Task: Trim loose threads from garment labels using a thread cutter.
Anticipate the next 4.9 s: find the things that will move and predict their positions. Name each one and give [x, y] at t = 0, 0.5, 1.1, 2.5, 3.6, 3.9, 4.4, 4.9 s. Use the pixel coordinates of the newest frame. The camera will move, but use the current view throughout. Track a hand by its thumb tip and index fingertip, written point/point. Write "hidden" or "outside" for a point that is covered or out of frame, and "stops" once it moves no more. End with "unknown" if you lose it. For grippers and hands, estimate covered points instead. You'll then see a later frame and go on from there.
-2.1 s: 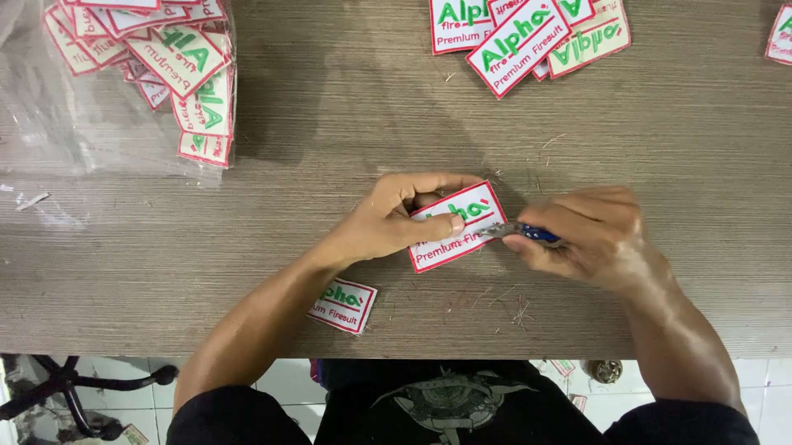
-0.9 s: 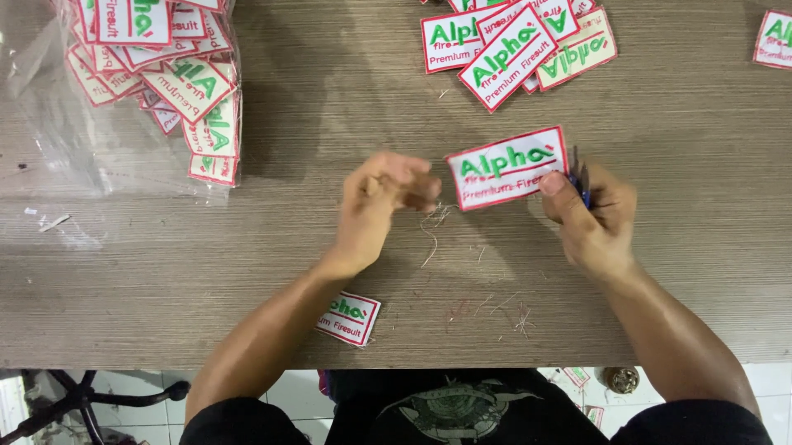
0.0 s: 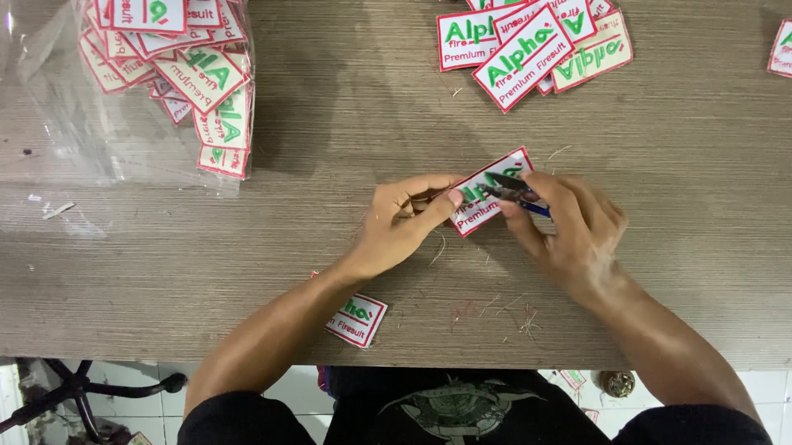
white Alpha garment label with red border: [490, 192] [490, 202] [486, 209] [499, 184] [476, 208] [477, 216] [472, 214] [476, 223]
blue-handled thread cutter: [520, 195] [525, 199] [513, 218] [559, 204] [530, 202] [523, 205] [525, 217] [521, 217]
left hand: [464, 195]/[468, 177] [463, 208]/[471, 191] [463, 209]/[473, 193] [455, 191]/[459, 167] [471, 221]/[472, 180] [474, 224]/[477, 184] [470, 214]/[473, 184] [473, 224]/[478, 198]
right hand: [507, 200]/[530, 176] [509, 203]/[529, 183] [503, 219]/[523, 203] [525, 205]/[545, 219] [509, 202]/[532, 193] [505, 205]/[526, 194] [504, 221]/[529, 209] [502, 222]/[526, 213]

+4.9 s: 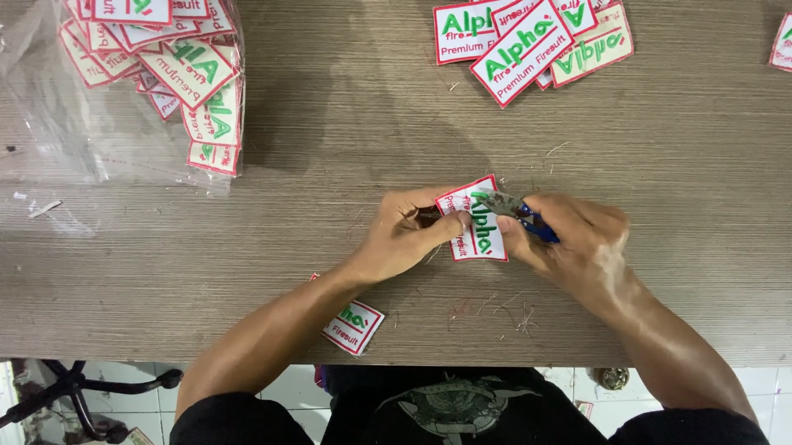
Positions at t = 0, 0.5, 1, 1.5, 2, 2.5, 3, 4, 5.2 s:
white Alpha garment label with red border: [474, 220] [465, 224] [462, 231] [454, 239] [456, 227] [457, 232] [456, 244] [458, 242] [463, 251]
blue-handled thread cutter: [520, 214] [526, 195] [519, 217] [510, 216] [530, 220] [525, 223] [523, 232] [533, 221] [527, 229]
left hand: [471, 221]/[477, 195] [463, 216]/[469, 203] [465, 216]/[457, 236] [460, 222]/[461, 236] [464, 206]/[469, 220] [466, 210]/[475, 222] [468, 226]/[473, 239] [470, 220]/[483, 228] [475, 234]/[486, 237]
right hand: [501, 219]/[525, 209] [516, 198]/[524, 160] [501, 215]/[526, 199] [506, 220]/[512, 204] [511, 223]/[534, 209] [507, 227]/[529, 213] [505, 241]/[520, 217] [515, 229]/[539, 210] [513, 237]/[535, 221]

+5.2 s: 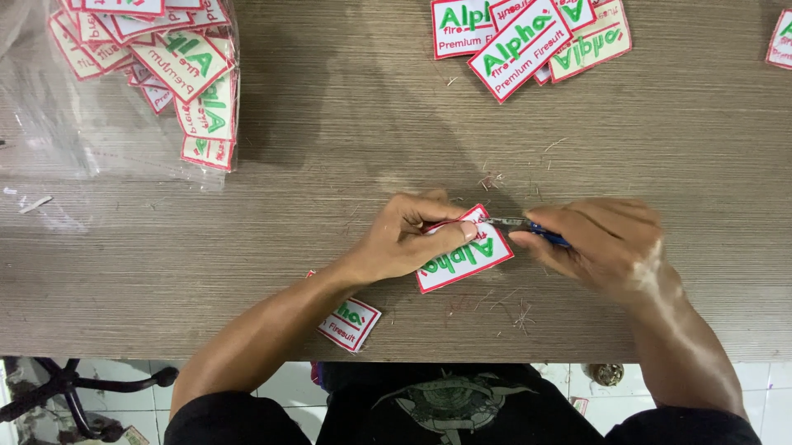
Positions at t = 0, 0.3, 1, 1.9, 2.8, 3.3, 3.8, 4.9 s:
white Alpha garment label with red border: [462, 248] [455, 252] [451, 262] [476, 231] [485, 219] [490, 217] [497, 217] [483, 188]
blue-handled thread cutter: [526, 226] [527, 215] [518, 229] [554, 222] [513, 216] [517, 219] [548, 203] [518, 205]
left hand: [474, 231]/[485, 234] [471, 236]/[484, 231] [473, 243]/[483, 244] [468, 214]/[471, 192] [467, 212]/[469, 197] [468, 219]/[473, 207] [427, 170]/[437, 150] [460, 200]/[463, 183]
right hand: [512, 234]/[534, 219] [521, 224]/[534, 194] [509, 237]/[520, 218] [545, 229]/[551, 208] [493, 222]/[519, 210] [498, 222]/[518, 218] [522, 199]/[528, 207] [503, 207]/[522, 204]

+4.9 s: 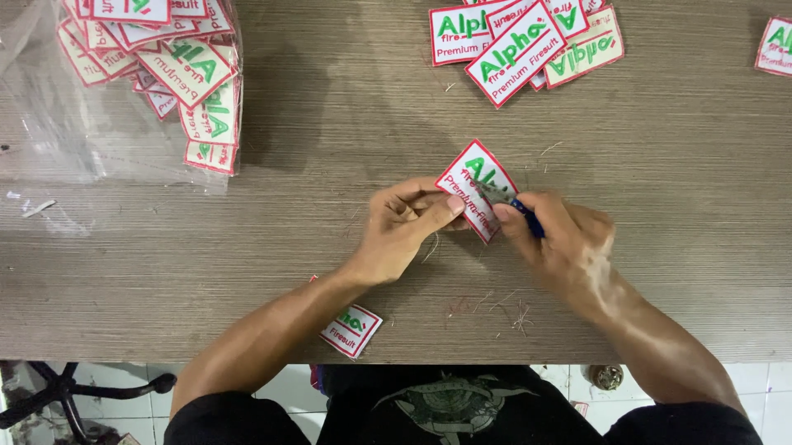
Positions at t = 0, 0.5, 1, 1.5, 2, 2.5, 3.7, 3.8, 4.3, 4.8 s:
white Alpha garment label with red border: [481, 190] [478, 190] [480, 180] [480, 177] [479, 183] [483, 185] [491, 197] [492, 200] [497, 211] [483, 213]
blue-handled thread cutter: [516, 206] [513, 212] [524, 206] [521, 204] [519, 206] [513, 211] [526, 212] [520, 211] [557, 198] [538, 210]
left hand: [460, 202]/[462, 185] [461, 196]/[466, 182] [454, 193]/[453, 177] [452, 195]/[448, 185] [454, 200]/[448, 193] [458, 202]/[454, 178] [472, 215]/[469, 194] [471, 216]/[473, 197] [476, 219]/[477, 205] [433, 169]/[448, 143]
right hand: [501, 208]/[520, 205] [495, 219]/[519, 209] [503, 212]/[529, 208] [509, 210]/[529, 212] [506, 207]/[513, 211] [498, 213]/[517, 210] [507, 218]/[530, 215] [503, 218]/[526, 217] [532, 208]/[552, 198] [506, 208]/[511, 214]

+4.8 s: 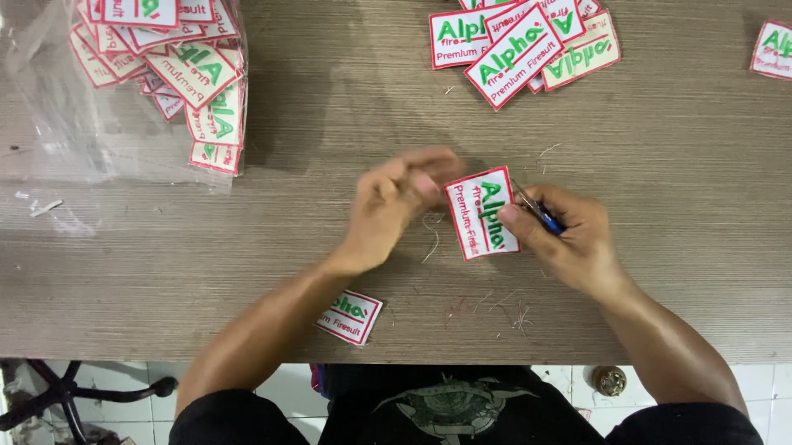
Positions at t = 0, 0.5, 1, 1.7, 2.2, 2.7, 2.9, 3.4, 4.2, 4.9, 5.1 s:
white Alpha garment label with red border: [483, 213] [466, 227] [471, 235] [479, 242] [473, 238] [466, 232] [466, 236] [463, 227] [464, 235] [461, 225] [458, 221]
blue-handled thread cutter: [537, 210] [514, 198] [518, 199] [497, 249] [535, 214] [521, 212] [522, 219] [530, 212] [518, 222] stops
left hand: [433, 168]/[448, 144] [461, 204]/[464, 213] [461, 212]/[474, 205] [476, 229]/[478, 177] [467, 214]/[473, 184] [464, 211]/[469, 185] [467, 216]/[472, 189] [457, 199]/[460, 190] [460, 204]/[467, 198] [455, 193]/[457, 189] [451, 190]/[454, 183]
right hand: [505, 208]/[510, 214] [508, 207]/[521, 178] [508, 214]/[518, 183] [504, 229]/[502, 214] [515, 228]/[541, 195] [496, 224]/[532, 204] [493, 237]/[528, 210] [507, 222]/[534, 203] [500, 226]/[524, 212] [500, 225]/[532, 215] [506, 228]/[536, 217]

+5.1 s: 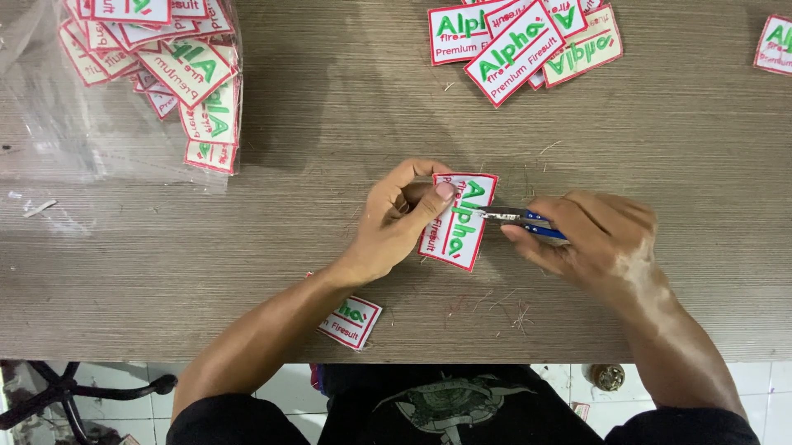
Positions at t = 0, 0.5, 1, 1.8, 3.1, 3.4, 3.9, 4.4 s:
white Alpha garment label with red border: [457, 220] [462, 226] [471, 224] [467, 230] [491, 197] [489, 196] [487, 192] [489, 201]
blue-handled thread cutter: [520, 220] [527, 226] [531, 215] [522, 221] [521, 205] [520, 203] [526, 204] [515, 226]
left hand: [449, 189]/[452, 182] [456, 194]/[456, 190] [446, 184]/[465, 192] [392, 143]/[415, 132] [461, 209]/[469, 194] [461, 207]/[467, 186] [464, 205]/[469, 185] [465, 212]/[468, 201]
right hand: [505, 227]/[536, 216] [505, 232]/[535, 222] [506, 211]/[510, 226] [497, 215]/[502, 233] [502, 205]/[529, 194] [501, 209]/[523, 200] [504, 209]/[534, 203] [496, 234]/[522, 221]

